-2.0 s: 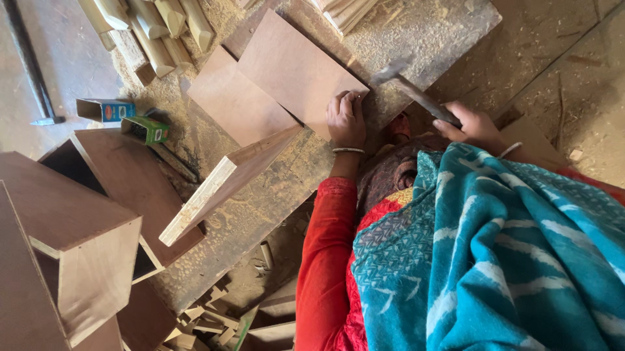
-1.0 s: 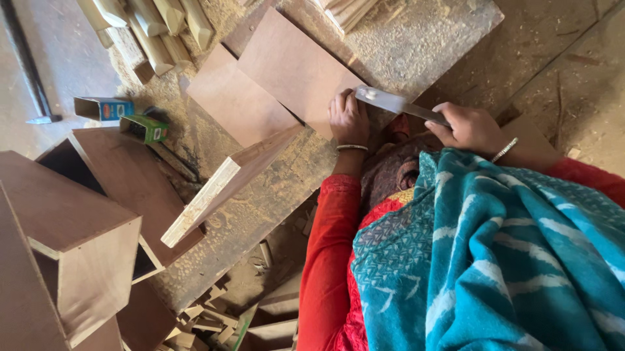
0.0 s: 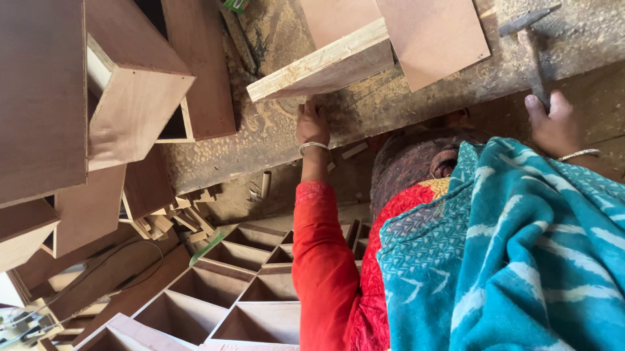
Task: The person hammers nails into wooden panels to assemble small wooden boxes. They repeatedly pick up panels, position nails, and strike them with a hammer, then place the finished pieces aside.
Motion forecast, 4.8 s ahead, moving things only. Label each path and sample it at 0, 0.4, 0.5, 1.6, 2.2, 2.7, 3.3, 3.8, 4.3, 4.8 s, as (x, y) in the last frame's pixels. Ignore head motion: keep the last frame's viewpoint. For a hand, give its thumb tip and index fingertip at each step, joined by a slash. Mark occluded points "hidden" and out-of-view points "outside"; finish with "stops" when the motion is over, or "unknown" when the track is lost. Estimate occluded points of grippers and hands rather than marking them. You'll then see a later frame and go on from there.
hammer with dark handle: (530, 57) (536, 59) (532, 59) (531, 64) (537, 63) (541, 68) (549, 63) (512, 86) (479, 98) (513, 74)
thin rectangular plywood panel: (432, 31) (432, 31) (432, 31) (432, 31) (432, 31) (432, 31) (433, 18) (435, 21) (437, 19) (433, 12)
left hand: (322, 110)/(313, 103) (332, 121)/(332, 114) (327, 121)/(326, 115) (279, 64)/(278, 55) (306, 96)/(303, 95) (412, 93)/(412, 88) (415, 90)/(414, 86) (417, 90)/(416, 87) stops
right hand: (528, 97)/(539, 112) (529, 99)/(543, 114) (528, 99)/(543, 114) (532, 107)/(546, 116) (528, 103)/(541, 117) (535, 104)/(553, 109) (536, 101)/(553, 105) (518, 113)/(532, 110) (497, 114)/(513, 101) (524, 101)/(539, 105)

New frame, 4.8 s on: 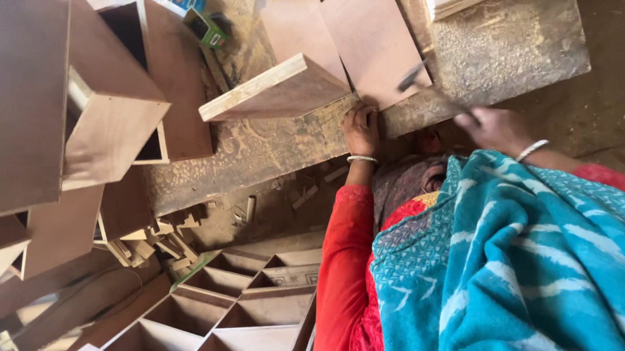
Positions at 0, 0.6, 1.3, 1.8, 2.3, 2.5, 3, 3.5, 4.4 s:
hammer with dark handle: (437, 96) (484, 68) stops
thin rectangular plywood panel: (374, 45) (382, 73) (393, 76) (398, 73) (390, 78) (391, 74) (413, 55) (375, 6) (162, 27)
small steel nail: hidden hidden (445, 92) (450, 90) (436, 98) (437, 97) (472, 96) (421, 96) (268, 97)
small steel nail: hidden hidden (389, 125) (393, 124) (378, 133) hidden hidden hidden (201, 141)
left hand: (374, 114)/(371, 110) (377, 139)/(369, 126) (299, 157)/(210, 141) (280, 142)/(176, 137) (354, 144)/(285, 115) (415, 170)/(351, 111) (276, 148)/(205, 130) (177, 170)/(120, 149) (186, 112)/(176, 72)
right hand: (460, 119)/(475, 123) (441, 82)/(430, 72) (449, 86)/(440, 73) (453, 86)/(444, 74) (445, 90)/(432, 83) (447, 88)/(434, 80) (488, 82)/(472, 66) (461, 71)/(445, 29) (281, 77)/(260, 30)

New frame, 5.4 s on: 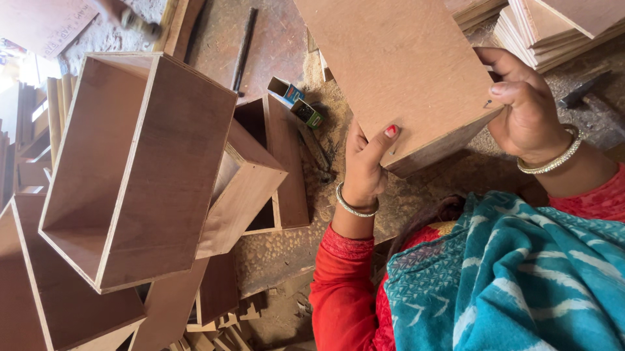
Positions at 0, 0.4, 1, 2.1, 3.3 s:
small steel nail: (487, 103) (491, 104) (488, 105) (486, 108) (482, 121)
small steel nail: (394, 152) (397, 153) (396, 153) (394, 155) (386, 168)
left hand: (392, 131)/(383, 101) (394, 135)/(384, 103) (392, 133)/(381, 99) (390, 136)/(379, 101) (385, 143)/(378, 114)
right hand: (499, 88)/(469, 56) (501, 88)/(470, 60) (499, 89)/(469, 56) (496, 93)/(467, 60) (581, 120)/(609, 111)

